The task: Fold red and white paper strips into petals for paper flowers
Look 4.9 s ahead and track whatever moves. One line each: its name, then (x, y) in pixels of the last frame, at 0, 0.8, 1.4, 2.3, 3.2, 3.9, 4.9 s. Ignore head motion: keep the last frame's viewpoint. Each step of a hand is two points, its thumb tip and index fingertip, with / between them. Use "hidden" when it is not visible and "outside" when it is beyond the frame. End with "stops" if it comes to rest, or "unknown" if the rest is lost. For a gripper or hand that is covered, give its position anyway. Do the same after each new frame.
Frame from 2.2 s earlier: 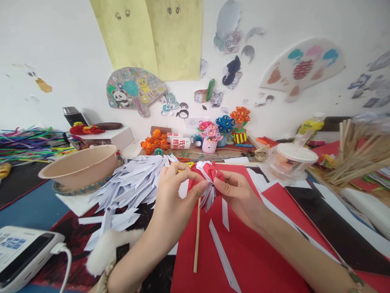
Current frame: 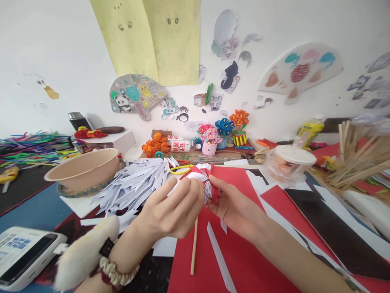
red and white folded paper petal bundle: (205, 184) (205, 193) (206, 194) (205, 193) (203, 186) (206, 197) (207, 182)
left hand: (196, 200)/(203, 193) (196, 204)/(204, 199) (198, 202)/(200, 192) (197, 202)/(200, 193) (195, 179)/(195, 178) (203, 184)/(199, 200) (196, 189)/(198, 184)
right hand: (209, 175)/(205, 180) (205, 178)/(206, 187) (206, 178)/(205, 189) (204, 184)/(205, 192) (210, 179)/(199, 187) (217, 197)/(199, 192) (206, 186)/(206, 186)

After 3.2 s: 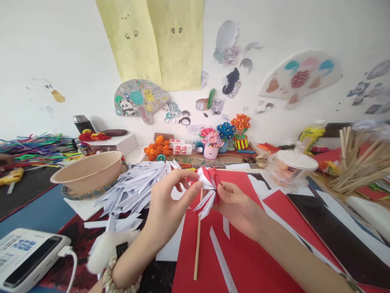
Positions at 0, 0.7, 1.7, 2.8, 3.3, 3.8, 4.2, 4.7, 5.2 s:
red and white folded paper petal bundle: (207, 190) (210, 201) (210, 186) (216, 181) (217, 179) (210, 198) (209, 196) (205, 190) (212, 184)
left hand: (199, 183)/(199, 182) (208, 188)/(203, 204) (200, 193)/(202, 188) (205, 217)/(214, 201) (197, 184)/(198, 188) (210, 189)/(198, 196) (209, 186)/(201, 193) (199, 180)/(192, 176) (198, 192)/(205, 193)
right hand: (214, 183)/(203, 191) (221, 201)/(203, 196) (210, 190)/(210, 190) (218, 186)/(221, 189) (221, 184)/(218, 183) (215, 198)/(213, 199) (214, 201)/(206, 193) (212, 190)/(204, 187) (213, 187)/(215, 191)

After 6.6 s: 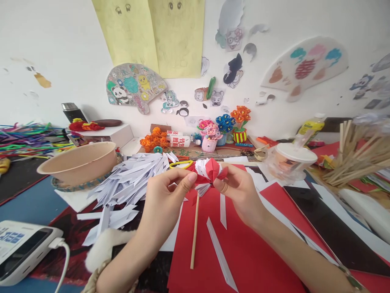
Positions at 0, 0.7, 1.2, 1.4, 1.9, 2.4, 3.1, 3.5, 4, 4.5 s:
red and white folded paper petal bundle: (209, 175) (210, 174) (208, 176) (207, 177) (205, 179) (207, 176) (207, 178) (205, 180) (205, 176) (207, 189)
left hand: (198, 173)/(198, 184) (202, 177)/(202, 183) (203, 175)/(200, 187) (200, 178)/(198, 187) (202, 178)/(196, 192) (201, 176)/(200, 186) (202, 176)/(199, 182) (202, 176)/(199, 185) (200, 176)/(199, 184) (199, 183)/(198, 192)
right hand: (210, 178)/(210, 177) (211, 176)/(211, 177) (211, 175)/(207, 176) (210, 177)/(205, 178) (210, 177)/(204, 181) (211, 176)/(204, 175) (213, 174)/(202, 177) (210, 175)/(200, 179) (209, 176)/(202, 175) (207, 183)/(208, 182)

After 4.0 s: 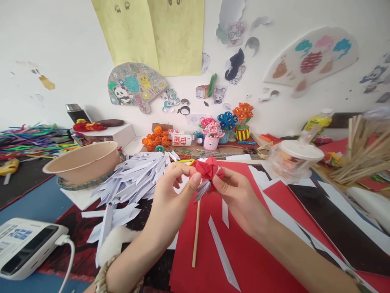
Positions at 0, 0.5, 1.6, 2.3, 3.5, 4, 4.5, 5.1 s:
red and white folded paper petal bundle: (206, 175) (207, 187) (206, 191) (206, 187) (215, 182) stops
left hand: (201, 174)/(200, 182) (200, 182)/(199, 190) (203, 194)/(206, 200) (198, 187)/(203, 193) (205, 181)/(205, 188) (200, 183)/(199, 189) (204, 181)/(200, 195) (206, 182)/(201, 193)
right hand: (210, 175)/(203, 173) (208, 182)/(209, 181) (205, 191)/(212, 199) (210, 178)/(204, 171) (207, 187)/(207, 185) (204, 186)/(208, 184) (207, 187)/(203, 179) (208, 180)/(208, 184)

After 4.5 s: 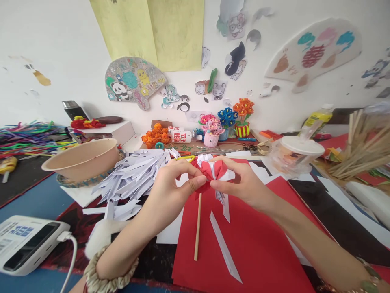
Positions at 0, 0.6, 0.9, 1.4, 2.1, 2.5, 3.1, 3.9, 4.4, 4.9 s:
left hand: (205, 176)/(201, 190) (208, 177)/(202, 188) (208, 176)/(205, 188) (201, 177)/(202, 181) (207, 172)/(207, 184) (207, 173)/(206, 185) (206, 173)/(207, 184) (207, 180)/(210, 183) (202, 176)/(203, 183) (204, 176)/(205, 184)
right hand: (208, 182)/(205, 174) (209, 175)/(209, 180) (210, 176)/(206, 179) (207, 175)/(208, 179) (210, 172)/(207, 174) (206, 178)/(206, 176) (206, 184)/(204, 175) (211, 179)/(207, 176) (209, 175)/(207, 176) (209, 173)/(217, 184)

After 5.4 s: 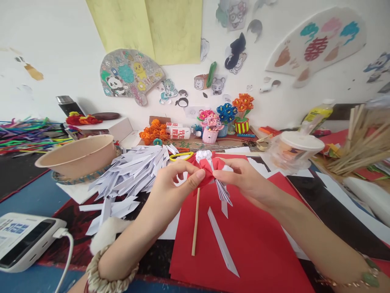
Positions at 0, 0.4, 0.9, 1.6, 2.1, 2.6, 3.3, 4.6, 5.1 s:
left hand: (205, 169)/(205, 184) (203, 166)/(205, 180) (205, 175)/(206, 180) (199, 172)/(202, 181) (202, 174)/(204, 183) (201, 172)/(202, 181) (194, 163)/(195, 176) (196, 181)/(203, 179) (200, 185)/(205, 180)
right hand: (210, 173)/(205, 176) (210, 172)/(222, 184) (207, 176)/(215, 184) (208, 179)/(208, 178) (207, 180)/(210, 180) (207, 180)/(214, 184) (209, 177)/(212, 185) (205, 178)/(211, 187) (207, 176)/(215, 191)

